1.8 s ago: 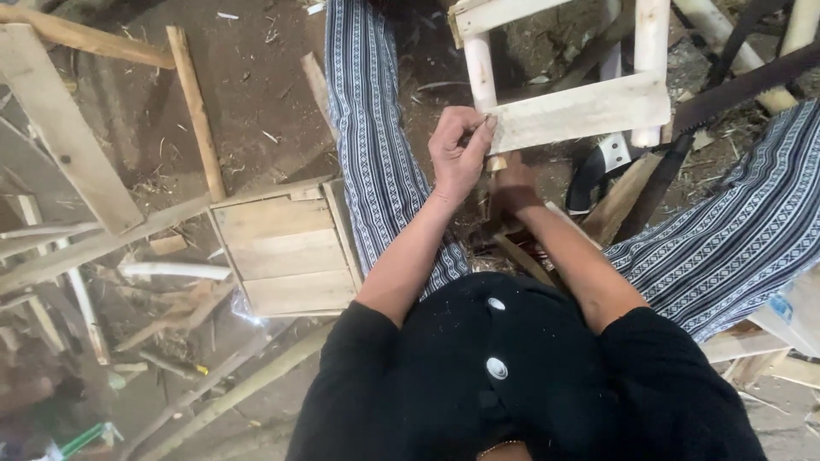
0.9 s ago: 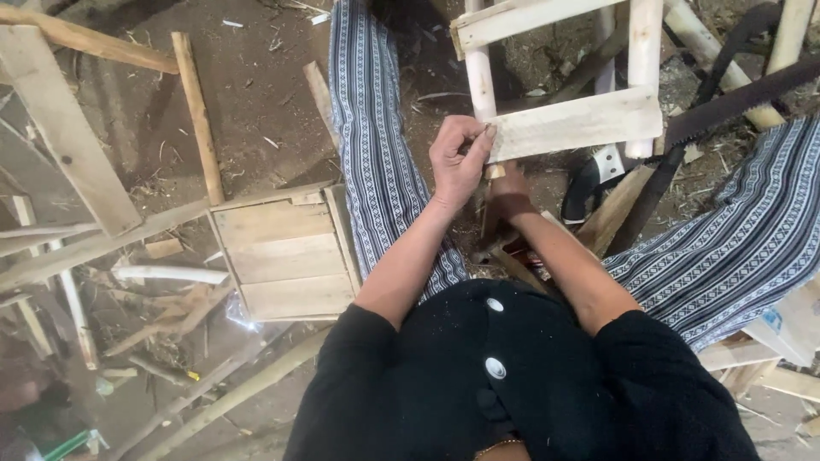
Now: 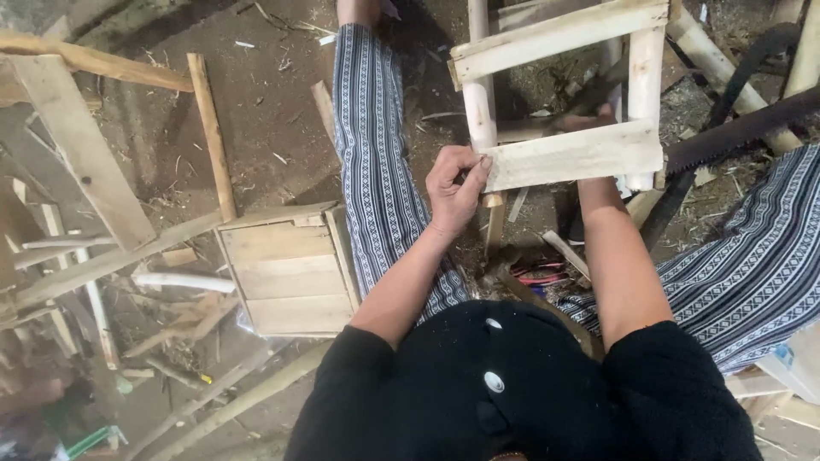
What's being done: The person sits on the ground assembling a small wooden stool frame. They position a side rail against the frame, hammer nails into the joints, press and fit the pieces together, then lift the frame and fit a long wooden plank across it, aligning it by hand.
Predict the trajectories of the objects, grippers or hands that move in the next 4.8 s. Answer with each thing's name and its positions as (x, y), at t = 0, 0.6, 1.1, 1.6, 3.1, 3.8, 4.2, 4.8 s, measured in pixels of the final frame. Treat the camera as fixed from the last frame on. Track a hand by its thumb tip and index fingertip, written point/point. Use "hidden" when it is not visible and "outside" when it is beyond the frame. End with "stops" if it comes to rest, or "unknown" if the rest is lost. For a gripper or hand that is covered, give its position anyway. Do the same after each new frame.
small wooden stool frame: (561, 97) (568, 86) (571, 84) (570, 92) (572, 90) (570, 90) (572, 95) (562, 95)
narrow brown wooden stick: (495, 224) (495, 224) (495, 224) (495, 224) (495, 224) (495, 224) (493, 221) (527, 222)
left hand: (488, 161)/(482, 160) (494, 145)/(487, 146) (497, 141)/(491, 141) (495, 144)/(489, 144) (498, 140)/(495, 141) (500, 144)/(494, 144) (503, 146)/(498, 151) (493, 144)/(488, 148)
right hand: (539, 147)/(547, 138) (528, 162)/(533, 157) (517, 169)/(521, 155) (523, 165)/(516, 166) (508, 175)/(510, 170) (514, 170)/(505, 172) (497, 188)/(506, 172) (534, 177)/(546, 162)

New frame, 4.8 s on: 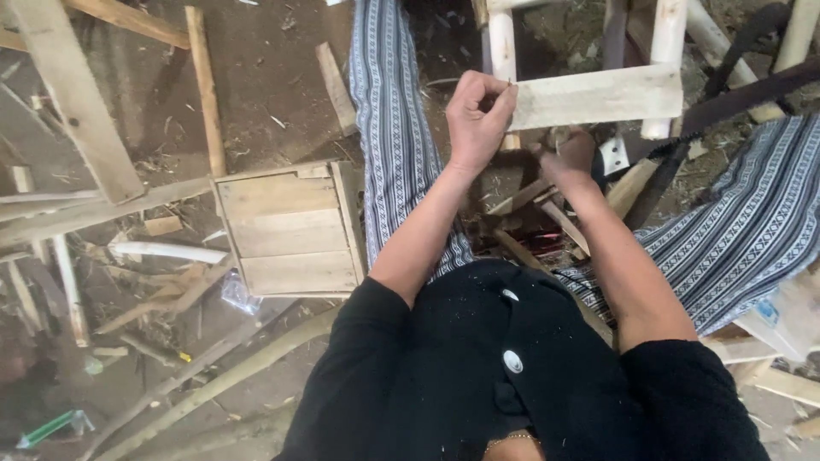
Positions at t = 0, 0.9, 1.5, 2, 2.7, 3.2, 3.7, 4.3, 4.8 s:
small wooden stool frame: (584, 45) (581, 49) (580, 47) (576, 49) (573, 42) (579, 42) (572, 47) stops
left hand: (511, 95)/(507, 100) (505, 93)/(500, 96) (506, 98)/(500, 99) (502, 101)/(496, 104) (500, 97)/(494, 100) (501, 98)/(495, 101) (499, 102)/(491, 105) (497, 109)/(486, 96) (498, 108)/(485, 93)
right hand: (535, 153)/(547, 139) (501, 156)/(516, 154) (508, 153)/(515, 150) (512, 138)/(516, 141) (512, 128)/(514, 133) (508, 141)/(516, 141) (519, 133)/(517, 130) (502, 95)/(495, 93) (504, 90)/(496, 90)

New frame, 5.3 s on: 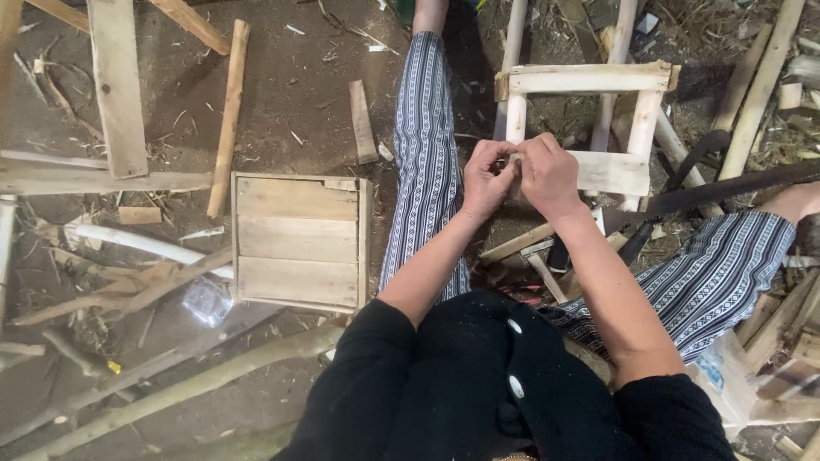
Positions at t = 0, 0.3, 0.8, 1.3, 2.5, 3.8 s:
small wooden stool frame: (582, 123) (581, 123) (584, 134) (589, 138) (582, 134) (581, 131)
hammer with wooden handle: (583, 355) (583, 355) (583, 355) (565, 351) (603, 281) (569, 204)
right hand: (524, 151)/(517, 151) (521, 152)/(516, 153) (526, 272)/(540, 269) (510, 311)/(502, 295) (579, 268)/(585, 250) (565, 207)/(572, 188)

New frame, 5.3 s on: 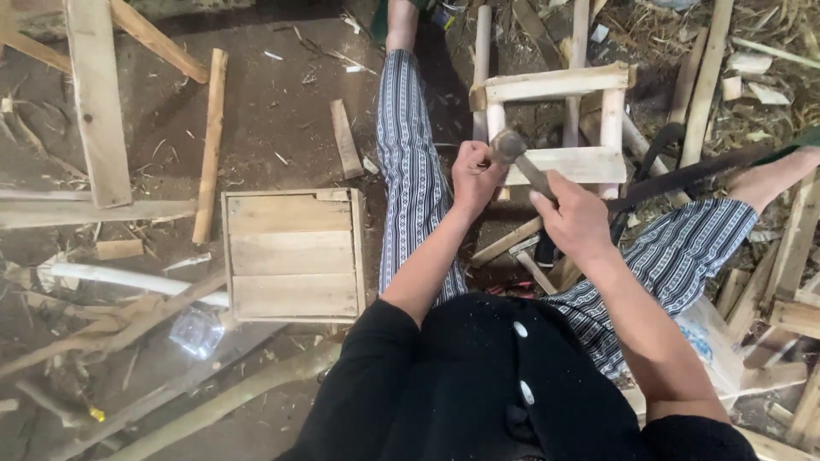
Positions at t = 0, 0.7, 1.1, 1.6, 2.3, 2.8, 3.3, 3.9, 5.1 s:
hammer with wooden handle: (536, 177) (546, 168) (540, 166) (542, 162) (558, 137) (564, 139) (551, 158) (562, 152) (556, 139)
left hand: (496, 158)/(492, 159) (504, 161)/(485, 142) (505, 161)/(489, 143) (509, 163)/(487, 142) (507, 162)/(486, 141) (506, 158)/(486, 142) (502, 159)/(485, 149) (504, 160)/(485, 155) (509, 164)/(504, 168)
right hand: (529, 198)/(542, 175) (542, 188)/(550, 170) (532, 188)/(542, 166) (535, 183)/(545, 158) (551, 163)/(556, 139) (558, 170)/(558, 152) (552, 179)/(551, 167) (555, 176)/(557, 165) (556, 166)/(560, 148)

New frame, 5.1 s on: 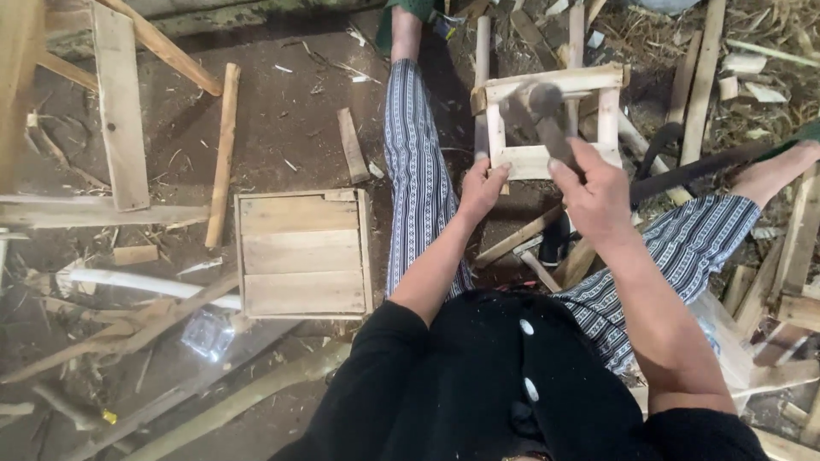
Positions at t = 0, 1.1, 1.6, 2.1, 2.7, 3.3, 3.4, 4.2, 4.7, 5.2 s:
hammer with wooden handle: (555, 138) (543, 143) (536, 147) (548, 153) (537, 163) (556, 159) (624, 170) (660, 366) (629, 374) (626, 380)
left hand: (511, 168)/(506, 172) (509, 168)/(502, 173) (508, 166)/(501, 174) (509, 166)/(503, 172) (505, 169)/(500, 172) (506, 167)/(501, 174) (503, 171)/(499, 174) (482, 157)/(487, 164) (519, 186)/(481, 127) (505, 193)/(503, 148)
right hand: (555, 164)/(558, 148) (543, 160)/(556, 143) (538, 166)/(549, 155) (543, 174)/(553, 160) (532, 180)/(547, 158) (548, 178)/(559, 158) (610, 194)/(618, 175) (647, 371)/(662, 367) (618, 378)/(629, 374) (616, 388)/(633, 383)

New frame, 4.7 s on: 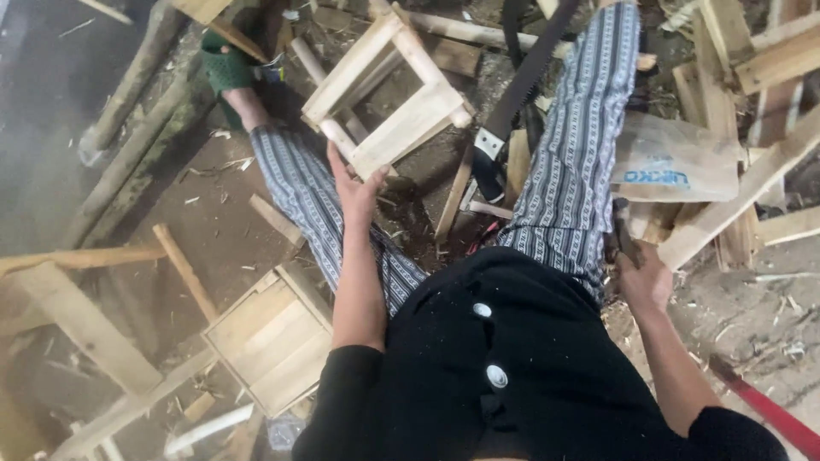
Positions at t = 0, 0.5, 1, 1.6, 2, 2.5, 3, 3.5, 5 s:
small wooden stool frame: (384, 97) (388, 97) (388, 97) (385, 98) (382, 99) (381, 100) (382, 99) (392, 103) (356, 102)
hammer with wooden handle: (628, 246) (637, 248) (626, 276) (626, 270) (628, 310) hidden hidden hidden hidden
left hand: (389, 166)/(326, 140) (387, 177)/(355, 143) (388, 179)/(354, 140) (396, 173)/(360, 146) (392, 173)/(352, 141) (386, 181)/(354, 146) (346, 158)/(319, 145) (299, 114)/(341, 117) (323, 171)/(309, 161)
right hand: (621, 255)/(633, 242) (634, 261)/(649, 246) (623, 263)/(634, 265) (626, 267)/(637, 269) (630, 248)/(636, 259) (495, 140)/(494, 112) (461, 106)/(462, 82) (416, 10)/(421, 35) (439, 124)/(426, 78)

